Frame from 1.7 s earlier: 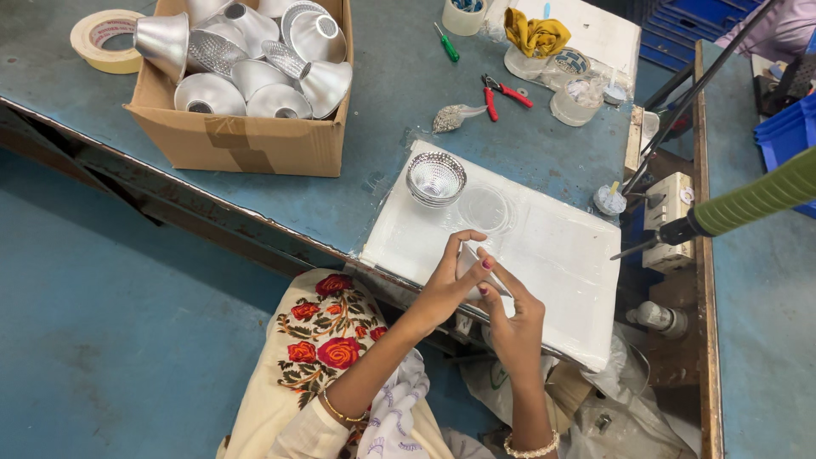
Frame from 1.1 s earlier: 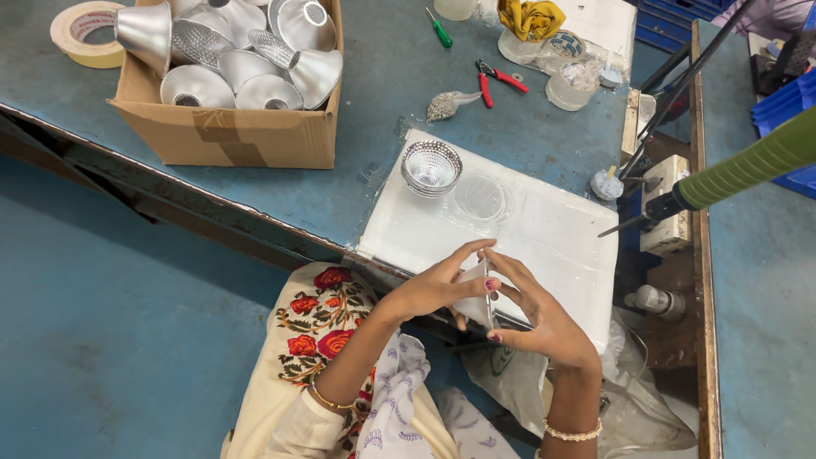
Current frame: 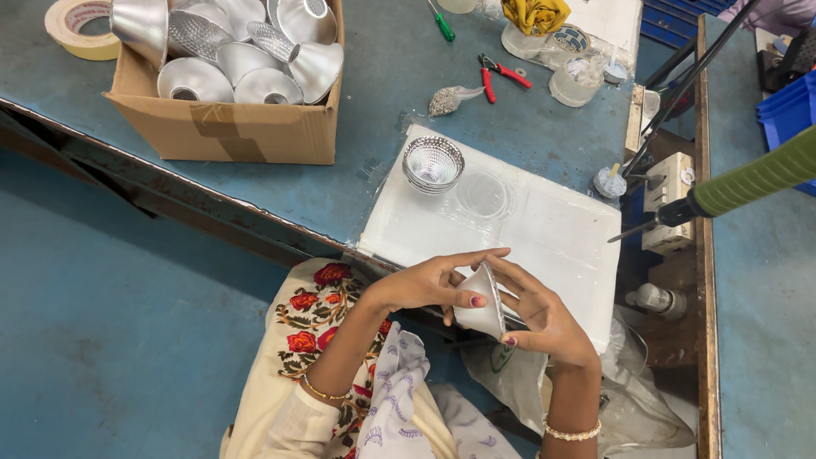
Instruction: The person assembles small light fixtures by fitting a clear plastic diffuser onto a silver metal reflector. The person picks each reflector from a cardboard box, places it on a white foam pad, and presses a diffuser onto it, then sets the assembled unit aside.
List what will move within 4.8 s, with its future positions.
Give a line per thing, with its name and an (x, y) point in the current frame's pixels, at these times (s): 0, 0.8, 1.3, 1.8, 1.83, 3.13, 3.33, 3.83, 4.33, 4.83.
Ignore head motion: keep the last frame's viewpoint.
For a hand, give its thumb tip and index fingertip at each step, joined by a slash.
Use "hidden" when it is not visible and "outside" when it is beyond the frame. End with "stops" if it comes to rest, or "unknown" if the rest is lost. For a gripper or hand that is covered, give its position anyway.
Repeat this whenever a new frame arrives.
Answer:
silver cone reflector: (478, 301) (480, 297) (473, 269) (465, 274) (459, 270) (456, 280) (424, 278) (450, 259) (484, 244) (446, 237)
clear round plastic diffuser: (493, 298) (494, 295) (481, 263) (472, 266) (466, 262) (460, 280) (426, 277) (489, 264) (496, 246) (472, 239)
left hand: (480, 302)/(505, 249) (482, 299)/(494, 229) (478, 250)/(484, 228) (452, 230)/(474, 221) (445, 226)/(475, 225) (445, 269)/(443, 237) (411, 270)/(422, 219) (447, 227)/(450, 214) (475, 258)/(492, 213) (451, 250)/(469, 208)
right hand: (504, 344)/(488, 262) (505, 340)/(489, 257) (469, 295)/(477, 250) (465, 291)/(474, 249) (465, 291)/(472, 248) (450, 287)/(450, 257) (443, 316)/(446, 249) (476, 305)/(497, 236) (466, 285)/(490, 215) (439, 278)/(468, 201)

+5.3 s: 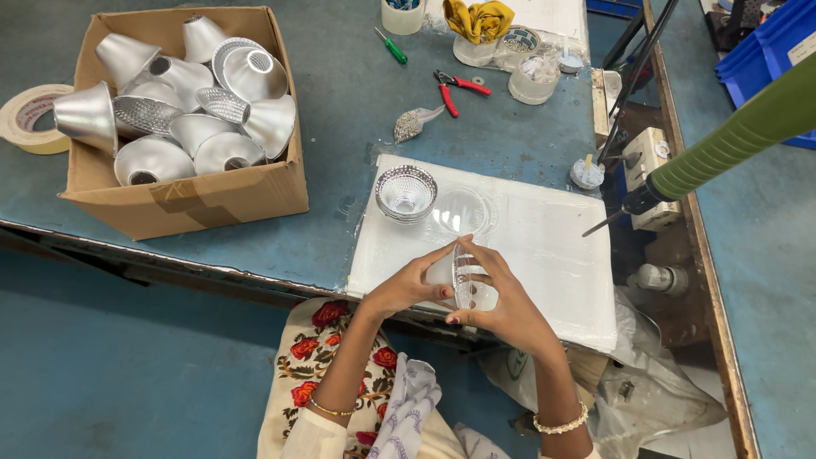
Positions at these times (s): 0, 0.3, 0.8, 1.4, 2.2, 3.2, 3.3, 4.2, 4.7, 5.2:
silver cone reflector: (447, 277) (448, 275) (449, 265) (440, 264) (428, 271) (403, 268) (401, 271) (185, 161) (211, 59) (216, 63)
clear round plastic diffuser: (474, 279) (473, 278) (461, 266) (449, 260) (435, 265) (409, 256) (407, 259) (189, 150) hidden hidden
left hand: (451, 294)/(463, 240) (455, 292)/(464, 241) (455, 274)/(456, 232) (435, 254)/(440, 231) (400, 224)/(444, 245) (386, 227)/(448, 241) (386, 229)/(449, 242) (214, 175)/(149, 143) (251, 61)/(170, 21) (427, 215)/(396, 141)
right hand: (446, 326)/(460, 238) (448, 327)/(460, 238) (455, 288)/(456, 243) (451, 281)/(447, 246) (423, 289)/(430, 267) (411, 281)/(404, 249) (413, 281)/(402, 250) (431, 266)/(423, 253) (428, 276)/(418, 265) (440, 234)/(469, 191)

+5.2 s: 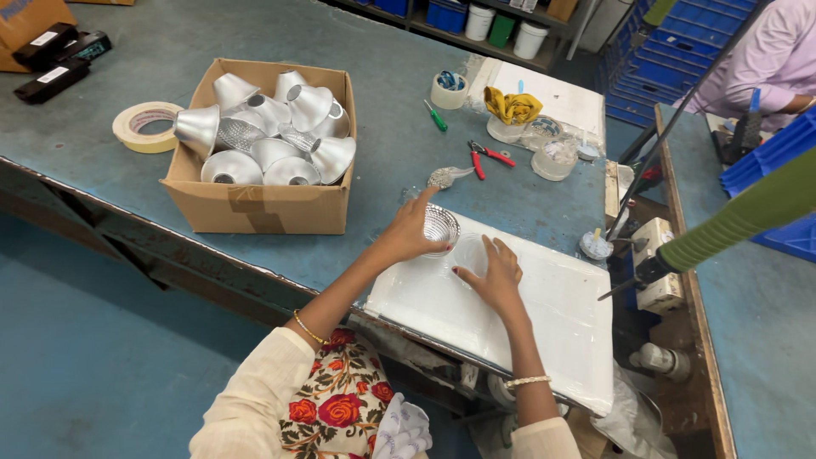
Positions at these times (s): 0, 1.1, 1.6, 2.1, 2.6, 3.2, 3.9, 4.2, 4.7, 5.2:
silver cone reflector: (437, 228) (454, 304) (459, 302) (458, 307) (472, 312) (470, 314) (465, 317) (467, 315) (465, 326) (455, 317)
clear round plastic diffuser: hidden (535, 292) (469, 303) (489, 314) (485, 313) (485, 316) (481, 319) (481, 318) (471, 324) (460, 312)
left hand: (450, 249)/(433, 185) (464, 335)/(451, 272) (467, 341)/(444, 267) (450, 320)/(458, 279) (465, 337)/(476, 291) (467, 340)/(474, 294) (460, 331)/(468, 294) (462, 332)/(468, 294) (464, 325)/(471, 285) (446, 297)/(455, 286)
right hand: (457, 272)/(488, 239) (529, 302)/(526, 283) (458, 338)/(467, 302) (471, 349)/(494, 281) (465, 351)/(493, 279) (467, 349)/(498, 284) (472, 348)/(494, 288) (470, 349)/(493, 287) (462, 344)/(471, 295) (457, 332)/(455, 300)

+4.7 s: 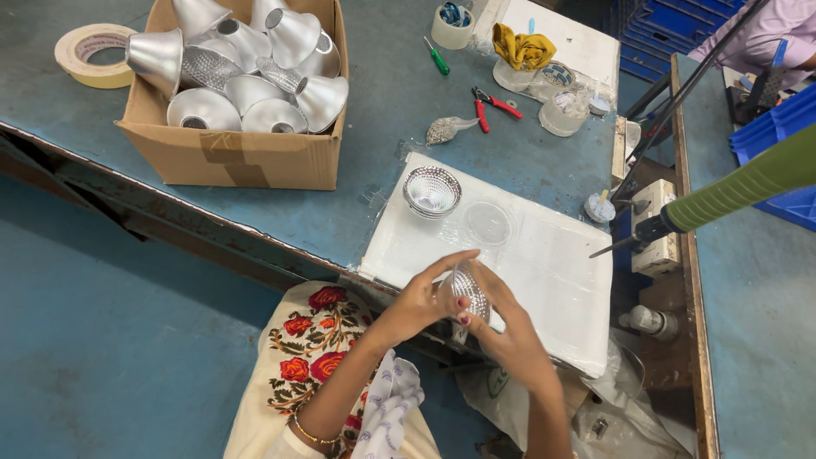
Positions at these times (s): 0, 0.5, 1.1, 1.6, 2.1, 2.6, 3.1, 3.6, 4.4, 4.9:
silver cone reflector: (464, 297) (453, 286) (434, 292) (453, 288) (448, 302) (352, 161) (226, 99) stops
silver cone reflector: (432, 191) (432, 191) (432, 191) (432, 191) (432, 191) (432, 191) (432, 191) (433, 191) (447, 265) (445, 266)
clear round plastic diffuser: (471, 295) (458, 281) (440, 282) (453, 274) (452, 289) (355, 156) (225, 93) (224, 103) stops
clear round plastic diffuser: (487, 223) (487, 223) (487, 223) (487, 223) (487, 223) (487, 223) (487, 223) (487, 223) (508, 261) (503, 278)
left hand: (466, 297)/(473, 254) (445, 265)/(453, 253) (411, 251)/(453, 292) (444, 271)/(452, 268) (452, 293)/(451, 288) (320, 166)/(315, 162) (255, 103)/(242, 81) (451, 224)/(427, 149) (455, 295)/(452, 240) (465, 293)/(453, 252)
right hand: (461, 315)/(471, 264) (455, 302)/(455, 269) (450, 298)/(444, 276) (470, 281)/(472, 270) (464, 296)/(462, 286) (498, 283)/(498, 266) (498, 281)/(503, 265) (463, 238)/(500, 209) (572, 261)/(516, 227) (539, 262)/(503, 253)

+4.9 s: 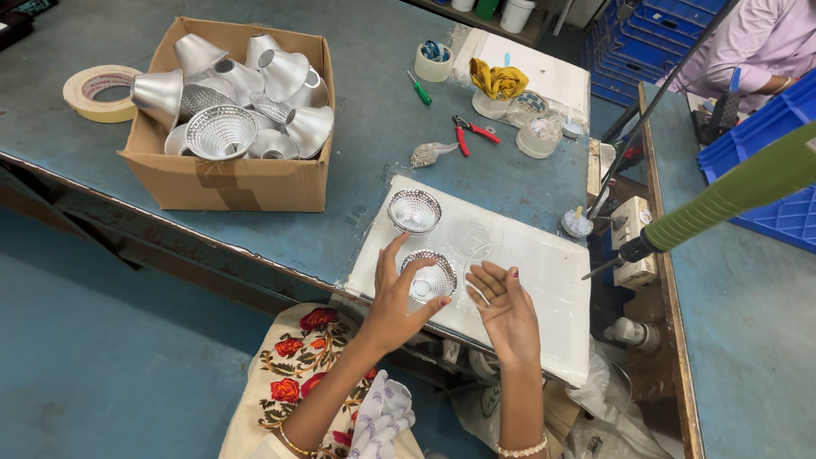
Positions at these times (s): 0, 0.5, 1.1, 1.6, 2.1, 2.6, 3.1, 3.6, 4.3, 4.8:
silver cone reflector: (428, 277) (428, 277) (428, 277) (418, 282) (420, 290) (427, 294) (424, 301) (420, 295) (410, 298) (415, 302)
clear round plastic diffuser: (486, 288) (514, 297) (477, 268) (443, 286) (441, 290) (441, 294) (435, 302) (425, 294) (415, 289) (421, 293)
left hand: (449, 303)/(435, 263) (425, 266)/(432, 269) (451, 312)/(410, 255) (424, 304)/(419, 255) (424, 319)/(429, 263) (424, 317)/(432, 271) (424, 325)/(429, 277) (419, 308)/(420, 260) (389, 267)/(420, 284) (389, 270)/(413, 268)
right hand: (518, 271)/(485, 265) (517, 286)/(507, 285) (457, 288)/(495, 235) (425, 317)/(441, 257) (430, 329)/(451, 256) (432, 333)/(456, 259) (430, 340)/(450, 267) (426, 322)/(429, 274) (418, 310)/(414, 281) (426, 308)/(419, 282)

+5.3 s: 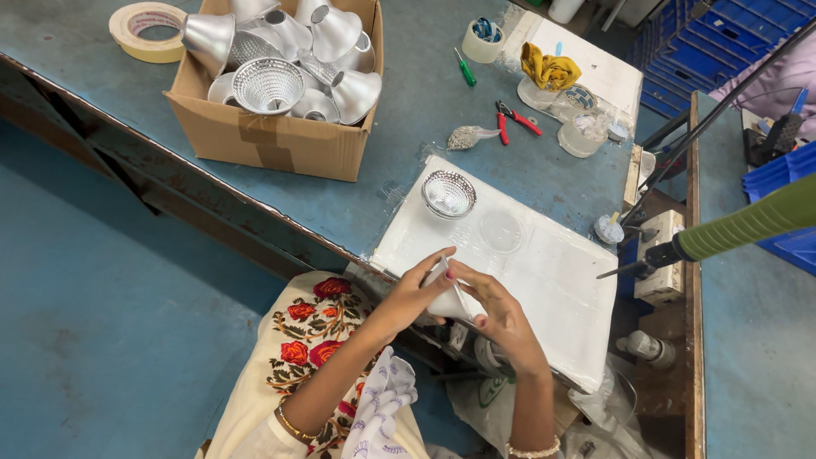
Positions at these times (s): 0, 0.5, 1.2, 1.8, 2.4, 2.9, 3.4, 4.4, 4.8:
silver cone reflector: (447, 295) (462, 310) (455, 298) (446, 292) (427, 292) (452, 287) (450, 284) (388, 251) (377, 221)
clear round plastic diffuser: (459, 288) (476, 309) (469, 295) (453, 291) (431, 285) (461, 278) (459, 273) (394, 239) (378, 211)
left hand: (453, 273)/(455, 250) (464, 321)/(472, 275) (460, 310)/(464, 258) (462, 288)/(448, 249) (417, 250)/(445, 279) (460, 283)/(466, 262) (462, 277)/(462, 267) (353, 212)/(388, 230) (324, 189)/(381, 182)
right hand: (475, 316)/(457, 272) (477, 357)/(467, 271) (469, 330)/(465, 277) (452, 320)/(458, 282) (446, 309)/(438, 281) (466, 289)/(468, 274) (465, 283)/(467, 272) (470, 274)/(465, 268) (471, 275)/(466, 269)

